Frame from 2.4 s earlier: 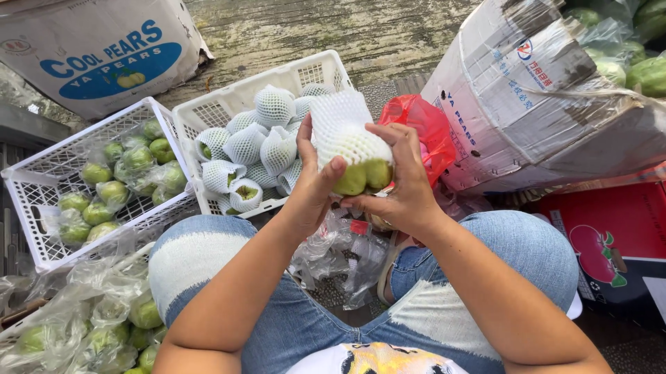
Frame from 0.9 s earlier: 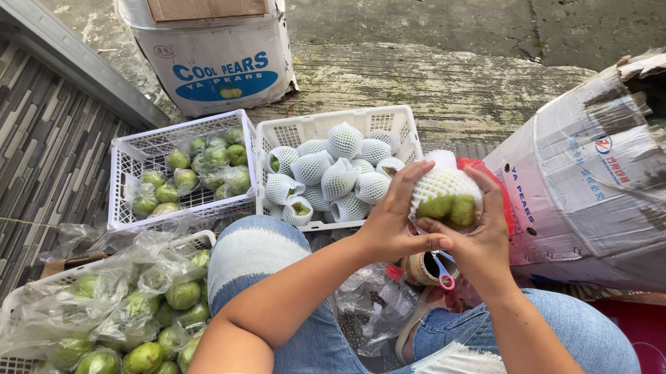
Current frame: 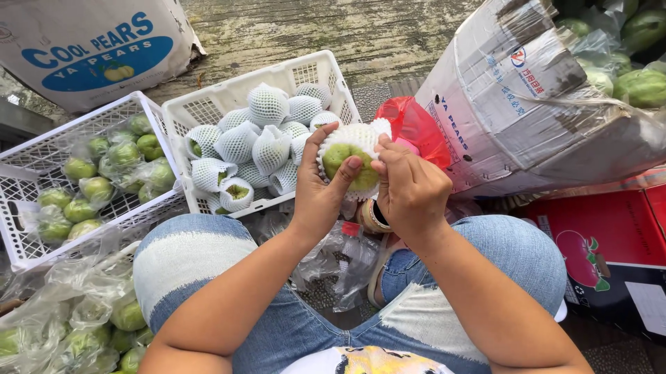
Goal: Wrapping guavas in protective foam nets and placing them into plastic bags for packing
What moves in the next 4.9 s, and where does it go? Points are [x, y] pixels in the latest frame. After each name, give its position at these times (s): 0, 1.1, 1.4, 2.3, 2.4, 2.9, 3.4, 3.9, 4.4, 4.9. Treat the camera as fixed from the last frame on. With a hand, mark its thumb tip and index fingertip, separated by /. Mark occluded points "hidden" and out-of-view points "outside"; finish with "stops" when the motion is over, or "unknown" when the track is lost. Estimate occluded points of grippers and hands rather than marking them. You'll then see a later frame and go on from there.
guava in white foam net: [352, 160] [352, 147] [344, 146] [370, 167] [381, 152] [348, 161] [333, 163] [360, 173] [355, 177] [373, 183]
left hand: [355, 158]/[334, 123] [372, 193]/[329, 144] [363, 181]/[317, 142] [380, 209]/[345, 165] [371, 240]/[323, 129] [287, 137]/[329, 125] [273, 136]/[341, 124] [323, 152]/[343, 129] [379, 195]/[349, 142] [395, 243]/[343, 135]
right hand: [372, 162]/[376, 152] [357, 190]/[375, 161] [355, 199]/[365, 163] [362, 205]/[395, 132] [373, 193]/[413, 122] [323, 218]/[410, 136] [333, 225]/[417, 146] [389, 175]/[387, 141] [372, 146]/[347, 149] [381, 154]/[357, 145]

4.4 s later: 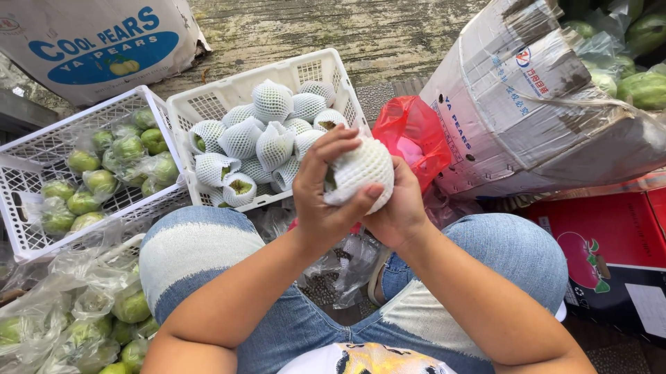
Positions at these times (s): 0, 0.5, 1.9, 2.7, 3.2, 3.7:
guava in white foam net: [360, 175] [375, 181] [373, 186] [319, 104] [225, 103] [216, 101]
left hand: [386, 191]/[357, 138] [401, 239]/[352, 130] [382, 191]/[370, 171] [295, 91]/[288, 95] [207, 84]/[190, 102] [107, 138]/[101, 141]
right hand: [379, 143]/[354, 145] [386, 151]/[363, 142] [398, 145]/[367, 142] [432, 123]/[418, 126] [441, 112]/[433, 109] [450, 112]/[442, 109]

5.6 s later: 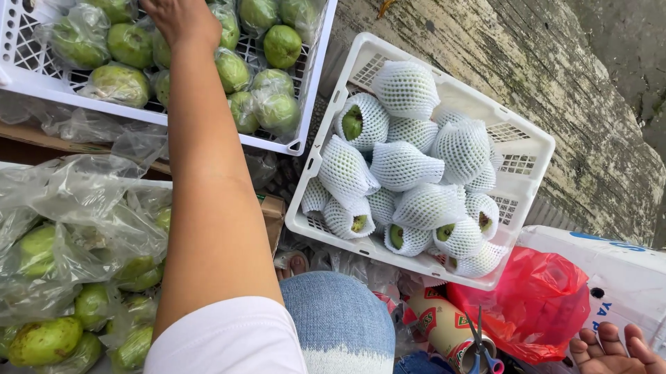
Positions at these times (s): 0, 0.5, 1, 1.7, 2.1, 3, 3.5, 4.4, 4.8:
guava in clear plastic bag: [112, 6] outside [539, 315] outside outside outside outside outside [524, 350]
right hand: [630, 342]/[631, 333] [643, 352]/[639, 339] outside outside outside outside outside outside outside

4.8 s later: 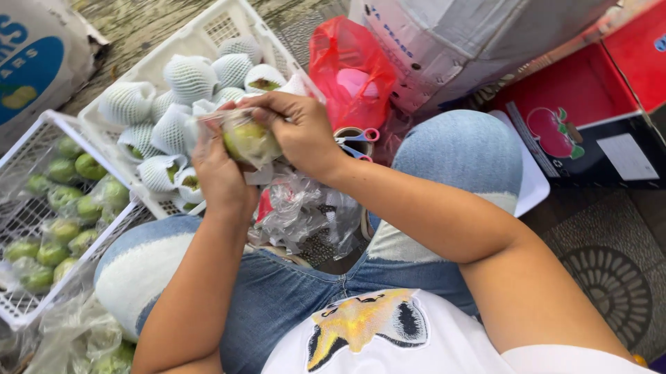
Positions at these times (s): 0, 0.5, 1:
guava in clear plastic bag: [250, 138] [243, 151] [236, 153]
left hand: [214, 119]/[227, 106] [219, 124]/[220, 124] [222, 127]/[232, 115]
right hand: [253, 113]/[241, 107] [242, 116]/[234, 107] [233, 119]/[226, 112]

